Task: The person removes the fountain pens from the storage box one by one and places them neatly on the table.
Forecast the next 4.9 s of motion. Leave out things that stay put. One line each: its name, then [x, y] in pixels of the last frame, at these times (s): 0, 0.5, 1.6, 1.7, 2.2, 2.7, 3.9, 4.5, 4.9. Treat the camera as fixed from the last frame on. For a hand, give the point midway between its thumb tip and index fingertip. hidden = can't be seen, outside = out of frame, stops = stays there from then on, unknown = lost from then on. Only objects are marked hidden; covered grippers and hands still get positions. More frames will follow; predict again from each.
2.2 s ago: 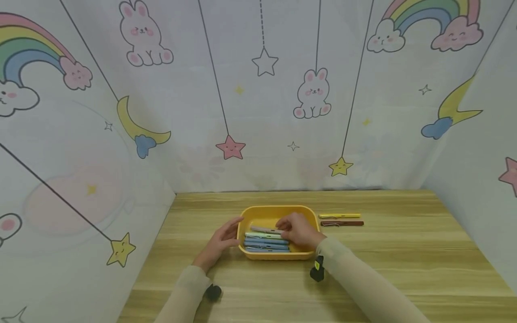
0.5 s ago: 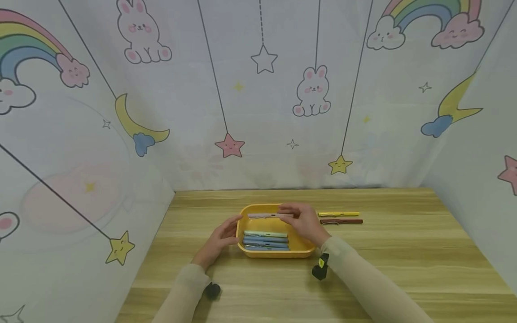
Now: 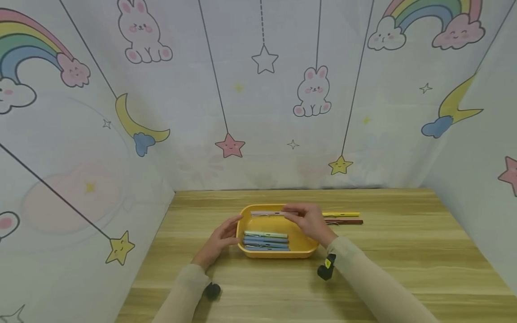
pale pink fountain pen: [274, 214] [285, 212] [316, 204] [318, 203] [332, 208] [344, 217] [345, 234] stops
right hand: [278, 211] [290, 210] [321, 203] [324, 203] [337, 207] [350, 215] [348, 230] stops

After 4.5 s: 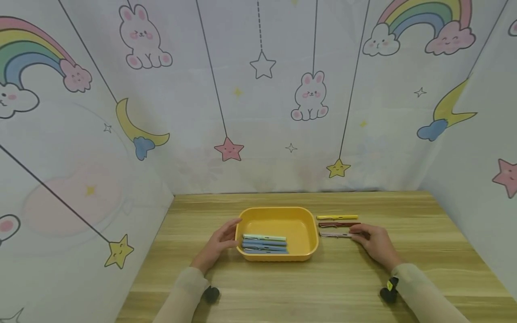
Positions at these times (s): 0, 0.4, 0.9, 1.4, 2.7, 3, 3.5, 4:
right hand: [344, 232] [344, 230] [344, 229] [344, 228] [318, 213] [306, 211] [288, 214] [275, 221]

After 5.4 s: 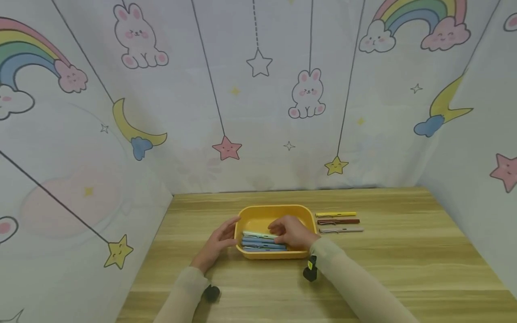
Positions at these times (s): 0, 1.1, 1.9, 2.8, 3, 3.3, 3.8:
mint green fountain pen: [264, 235] [264, 235] [265, 232] [267, 225] [266, 224] [266, 220] [271, 221]
right hand: [266, 233] [266, 235] [268, 229] [269, 220] [269, 218] [270, 217] [277, 218]

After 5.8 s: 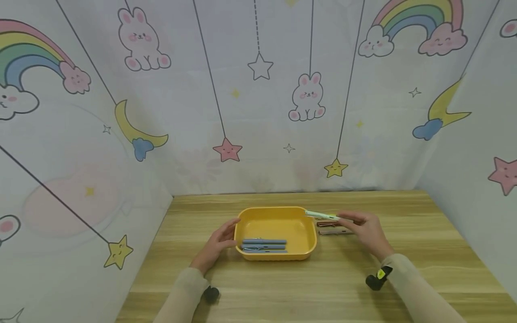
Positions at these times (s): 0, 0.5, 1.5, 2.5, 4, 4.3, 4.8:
mint green fountain pen: [327, 216] [337, 221] [342, 234] [344, 238] stops
right hand: [332, 215] [345, 220] [348, 231] [347, 235] [345, 237] [347, 237] [348, 232]

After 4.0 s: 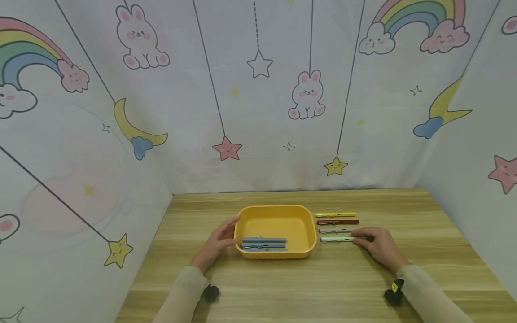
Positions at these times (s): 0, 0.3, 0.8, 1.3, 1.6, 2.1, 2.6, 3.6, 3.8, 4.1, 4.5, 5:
right hand: [345, 235] [346, 235] [348, 231] [338, 221] [325, 218] [301, 213] [278, 215] [266, 230] [267, 233] stops

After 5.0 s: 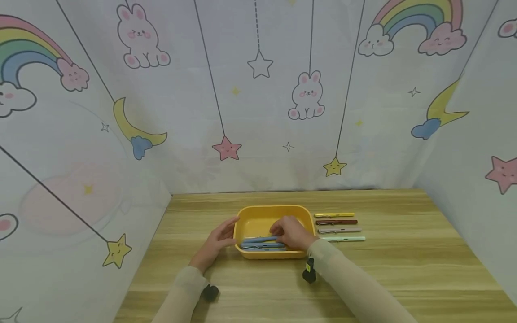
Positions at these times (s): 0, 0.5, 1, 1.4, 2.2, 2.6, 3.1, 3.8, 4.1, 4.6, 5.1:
blue fountain pen: [264, 239] [265, 239] [266, 236] [266, 230] [268, 229] [272, 221] [280, 220] [296, 219] [304, 218] [318, 220] [331, 225]
right hand: [268, 235] [270, 234] [269, 233] [270, 231] [273, 228] [277, 222] [286, 218] [302, 217] [308, 217] [324, 219] [337, 224]

